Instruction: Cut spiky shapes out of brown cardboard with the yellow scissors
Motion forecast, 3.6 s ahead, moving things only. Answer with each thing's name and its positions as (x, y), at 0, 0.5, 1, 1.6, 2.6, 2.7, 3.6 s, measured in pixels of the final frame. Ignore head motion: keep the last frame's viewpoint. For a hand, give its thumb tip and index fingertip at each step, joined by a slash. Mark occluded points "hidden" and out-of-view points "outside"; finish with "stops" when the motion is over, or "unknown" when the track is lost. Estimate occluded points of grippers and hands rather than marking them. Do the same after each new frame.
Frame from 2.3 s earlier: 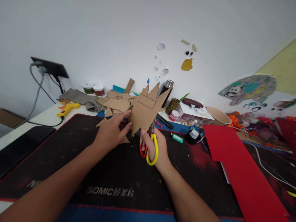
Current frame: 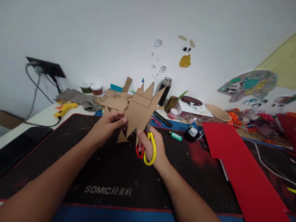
scissors with yellow and red handles: (148, 141) (147, 136) (150, 133) (146, 136) (147, 137) (148, 135) (153, 131)
spiky brown cardboard cutout: (140, 110) (118, 98) (124, 103) (115, 110) (128, 120) (130, 118) (140, 114)
small triangular cardboard scrap: (122, 138) (122, 138) (122, 138) (122, 138) (122, 138) (122, 138) (101, 123)
left hand: (130, 120)/(128, 118) (118, 108)/(115, 115) (127, 114)/(124, 119) (115, 107)/(119, 108) unknown
right hand: (136, 129)/(140, 136) (137, 128)/(137, 133) (145, 122)/(141, 128) (138, 129)/(138, 134) (137, 129)/(140, 133) (139, 127)/(142, 133) (147, 123)/(148, 131)

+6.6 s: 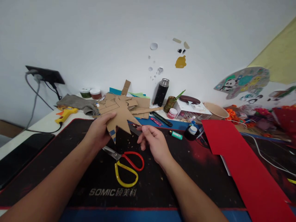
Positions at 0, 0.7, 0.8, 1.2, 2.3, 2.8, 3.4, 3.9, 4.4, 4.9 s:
spiky brown cardboard cutout: (117, 112) (116, 113) (115, 112) (113, 112) (114, 112) (114, 112) (112, 112) (120, 117) (131, 121) (133, 118)
right hand: (141, 126)/(137, 130) (142, 127)/(141, 135) (142, 128)/(140, 136) (142, 127)/(140, 134) (141, 127)/(138, 135) (141, 127)/(137, 135) (140, 127)/(137, 136) (139, 128)/(137, 139) (142, 128)/(141, 137) (145, 125)/(144, 134)

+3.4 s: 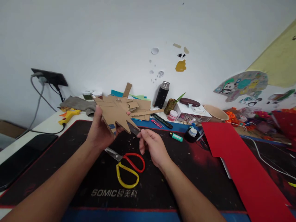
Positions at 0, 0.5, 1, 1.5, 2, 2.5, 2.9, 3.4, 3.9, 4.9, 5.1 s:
spiky brown cardboard cutout: (114, 113) (122, 119) (132, 123) (135, 120) (134, 122) (146, 115) (145, 115) (142, 117) (135, 121) (130, 133) (129, 132)
yellow hot glue gun: (69, 115) (69, 115) (69, 115) (70, 114) (59, 99) (112, 104) (136, 132) (136, 137) (134, 143) (144, 132) (143, 131)
left hand: (99, 103)/(118, 102) (112, 111)/(135, 118) (119, 115)/(130, 113) (77, 119)/(62, 123) (61, 103)/(48, 105) (110, 109)/(104, 108) (135, 135)/(131, 136) (137, 143)/(135, 140) unknown
right hand: (141, 129)/(138, 138) (140, 130)/(139, 141) (143, 130)/(142, 138) (146, 126)/(145, 135) (145, 127)/(144, 136) (156, 121)/(152, 128) (155, 121)/(151, 128) (154, 122)/(150, 130) (146, 126)/(148, 135) (139, 146)/(138, 151) (139, 144)/(138, 150)

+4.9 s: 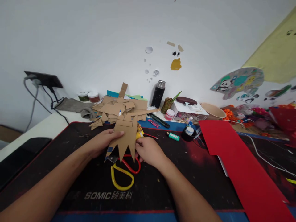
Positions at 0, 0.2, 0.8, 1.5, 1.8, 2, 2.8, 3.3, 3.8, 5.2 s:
spiky brown cardboard cutout: (125, 134) (124, 132) (125, 132) (128, 129) (129, 130) (128, 129) (127, 128) (133, 134) (119, 122) (120, 130)
yellow hot glue gun: (140, 133) (139, 132) (141, 130) (145, 125) (144, 124) (144, 125) (143, 121) (147, 123) (151, 125) (145, 128)
left hand: (127, 133)/(128, 136) (127, 133)/(127, 134) (126, 132)/(129, 133) (129, 130)/(132, 128) (130, 130)/(133, 129) (131, 130)/(133, 129) (129, 132)/(130, 134) (134, 137)/(135, 139) (123, 124)/(123, 126) unknown
right hand: (135, 147)/(134, 152) (135, 145)/(134, 151) (136, 137)/(138, 144) (140, 128)/(143, 136) (140, 127)/(143, 136) (139, 126)/(139, 134) (138, 128)/(134, 133) (138, 129)/(133, 135) (144, 125)/(139, 129) (132, 136)/(135, 135)

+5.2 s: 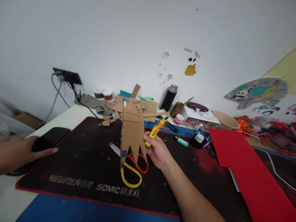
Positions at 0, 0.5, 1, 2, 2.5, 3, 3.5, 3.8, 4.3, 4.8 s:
spiky brown cardboard cutout: (133, 129) (134, 128) (136, 126) (134, 127) (135, 126) (133, 127) (131, 129) (129, 131) (113, 116) (123, 121)
black smartphone: hidden (59, 127) (107, 102) (105, 105) (100, 107) stops
right hand: (144, 136)/(146, 135) (145, 135)/(147, 135) (147, 133)/(148, 134) (145, 134)/(146, 134) (146, 134)/(147, 134) (144, 135)/(145, 135) (142, 136)/(144, 136) (139, 138)/(143, 138) stops

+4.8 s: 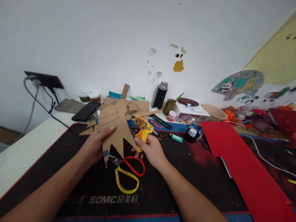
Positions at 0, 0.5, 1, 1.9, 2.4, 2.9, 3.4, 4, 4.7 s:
spiky brown cardboard cutout: (114, 125) (110, 122) (109, 122) (107, 120) (102, 119) (100, 119) (104, 118) stops
yellow hot glue gun: (143, 129) (144, 129) (144, 129) (144, 131) (146, 132) (140, 138) (142, 134) (146, 128) (147, 130)
right hand: (133, 137)/(135, 142) (138, 134)/(134, 140) (141, 134)/(134, 139) (142, 133)/(132, 141) (146, 133)/(132, 141) (137, 141)/(127, 150) (137, 133)/(130, 138) (141, 125)/(134, 134) (143, 129)/(136, 137)

